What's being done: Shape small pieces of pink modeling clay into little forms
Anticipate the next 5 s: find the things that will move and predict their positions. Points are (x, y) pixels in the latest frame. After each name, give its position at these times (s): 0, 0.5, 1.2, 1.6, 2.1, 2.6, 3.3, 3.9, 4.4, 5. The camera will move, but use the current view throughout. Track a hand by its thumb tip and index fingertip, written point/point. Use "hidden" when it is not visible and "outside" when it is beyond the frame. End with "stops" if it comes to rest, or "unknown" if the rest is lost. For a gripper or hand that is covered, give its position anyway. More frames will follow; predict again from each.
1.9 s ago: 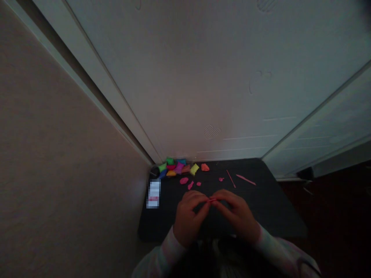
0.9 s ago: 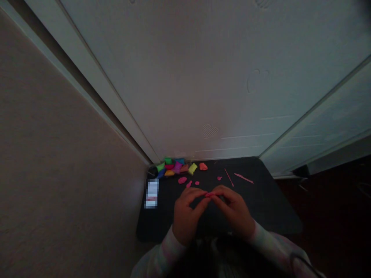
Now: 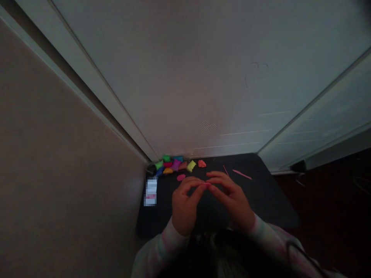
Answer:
small pink clay piece: (208, 185) (206, 181) (206, 192) (199, 189) (208, 183) (209, 181) (207, 181) (210, 184) (210, 187) (210, 188)
left hand: (206, 184)/(206, 186) (207, 184)/(208, 182) (205, 194)/(207, 190) (197, 188)/(201, 189) (205, 188)/(205, 180) (206, 181)/(205, 178) (206, 182)/(201, 177) (207, 191)/(213, 188) (207, 190)/(208, 185) (208, 191)/(208, 187)
right hand: (209, 187)/(206, 185) (209, 184)/(207, 184) (206, 192)/(206, 196) (205, 193)/(200, 190) (209, 185)/(209, 184) (209, 184)/(212, 180) (212, 190)/(207, 186) (214, 190)/(210, 190) stops

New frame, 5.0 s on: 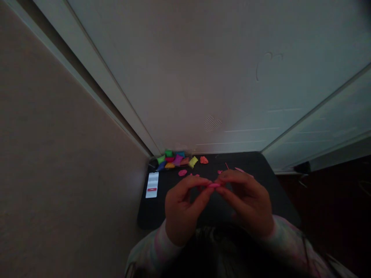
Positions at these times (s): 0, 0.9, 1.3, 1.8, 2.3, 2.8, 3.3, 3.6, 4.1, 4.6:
small pink clay piece: (214, 185) (212, 181) (211, 180) (209, 176) (209, 179) (211, 179) (211, 180) (210, 180) stops
left hand: (211, 188)/(212, 184) (207, 184)/(212, 182) (208, 184)/(211, 179) (206, 179)/(208, 175) (207, 181)/(212, 180) (208, 182)/(211, 181) (205, 182)/(209, 181) (205, 182)/(207, 178) (203, 182)/(206, 180) (201, 182)/(203, 181)
right hand: (216, 190)/(216, 185) (213, 185)/(209, 182) (214, 184)/(210, 184) (212, 179)/(210, 179) (212, 181)/(209, 178) (214, 181)/(211, 180) (214, 182)/(210, 180) (213, 182)/(210, 181) (215, 182)/(212, 181) (214, 183)/(213, 184)

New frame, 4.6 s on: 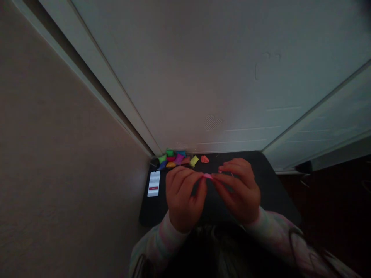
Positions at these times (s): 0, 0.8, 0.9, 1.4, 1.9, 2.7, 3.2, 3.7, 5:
small pink clay piece: (208, 176) (206, 172) (206, 172) (206, 169) (205, 167) (206, 168) (202, 167) (202, 171) (207, 187)
left hand: (201, 177)/(203, 176) (200, 175)/(202, 174) (201, 175)/(202, 173) (203, 172)/(204, 172) (205, 169)/(205, 168) (206, 170)/(205, 171) (203, 170)/(203, 168) (202, 172)/(203, 170) (207, 187)/(209, 188)
right hand: (214, 178)/(212, 178) (211, 175)/(214, 169) (211, 174)/(211, 172) (209, 170)/(207, 170) (206, 168)/(205, 171) (206, 169)/(203, 169) (204, 171)/(202, 172) (206, 175)/(204, 171) (209, 187)/(206, 187)

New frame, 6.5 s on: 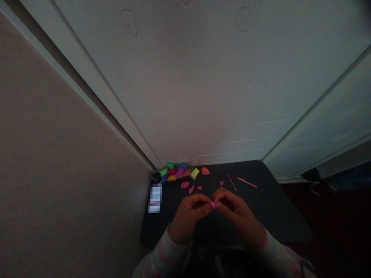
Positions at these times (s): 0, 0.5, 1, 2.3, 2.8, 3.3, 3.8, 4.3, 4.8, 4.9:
small pink clay piece: (213, 205) (213, 199) (213, 197) (210, 197) (212, 203) (208, 189) stops
left hand: (216, 206)/(213, 209) (214, 199)/(211, 203) (213, 194)/(211, 202) (212, 199)/(208, 196) (213, 204)/(207, 200) (208, 194)/(209, 189) stops
right hand: (214, 203)/(215, 209) (216, 203)/(210, 200) (215, 196)/(210, 196) (211, 197)/(209, 199) (210, 202)/(212, 206) (213, 191)/(208, 190) (211, 194)/(209, 192) (212, 191)/(208, 191) (210, 192)/(209, 194) (210, 192)/(209, 195)

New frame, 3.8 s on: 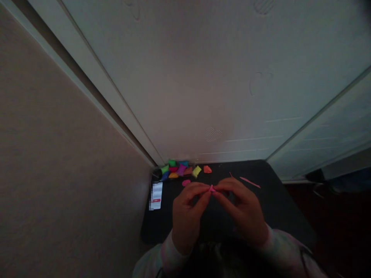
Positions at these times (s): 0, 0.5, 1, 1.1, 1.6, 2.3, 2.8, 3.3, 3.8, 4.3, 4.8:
small pink clay piece: (212, 188) (212, 190) (212, 189) (213, 190) (215, 198) (216, 196) (212, 201) (212, 204) (212, 204) (212, 204) (213, 211)
left hand: (209, 193)/(213, 190) (209, 193)/(212, 191) (210, 193)/(213, 189) (210, 193)/(214, 191) (213, 198)/(214, 198) (206, 192)/(211, 193) (212, 205)/(213, 202) (207, 202)/(211, 201) (208, 204)/(211, 203) (208, 203)/(212, 203) (210, 211)/(213, 210)
right hand: (214, 194)/(212, 192) (215, 191)/(212, 191) (213, 192)/(212, 194) (213, 192)/(212, 195) (215, 198)/(216, 199) (217, 198)/(218, 199) (220, 204)/(215, 200) (214, 205)/(211, 204) (213, 205)/(211, 202) (210, 205)/(211, 207) (210, 212)/(212, 214)

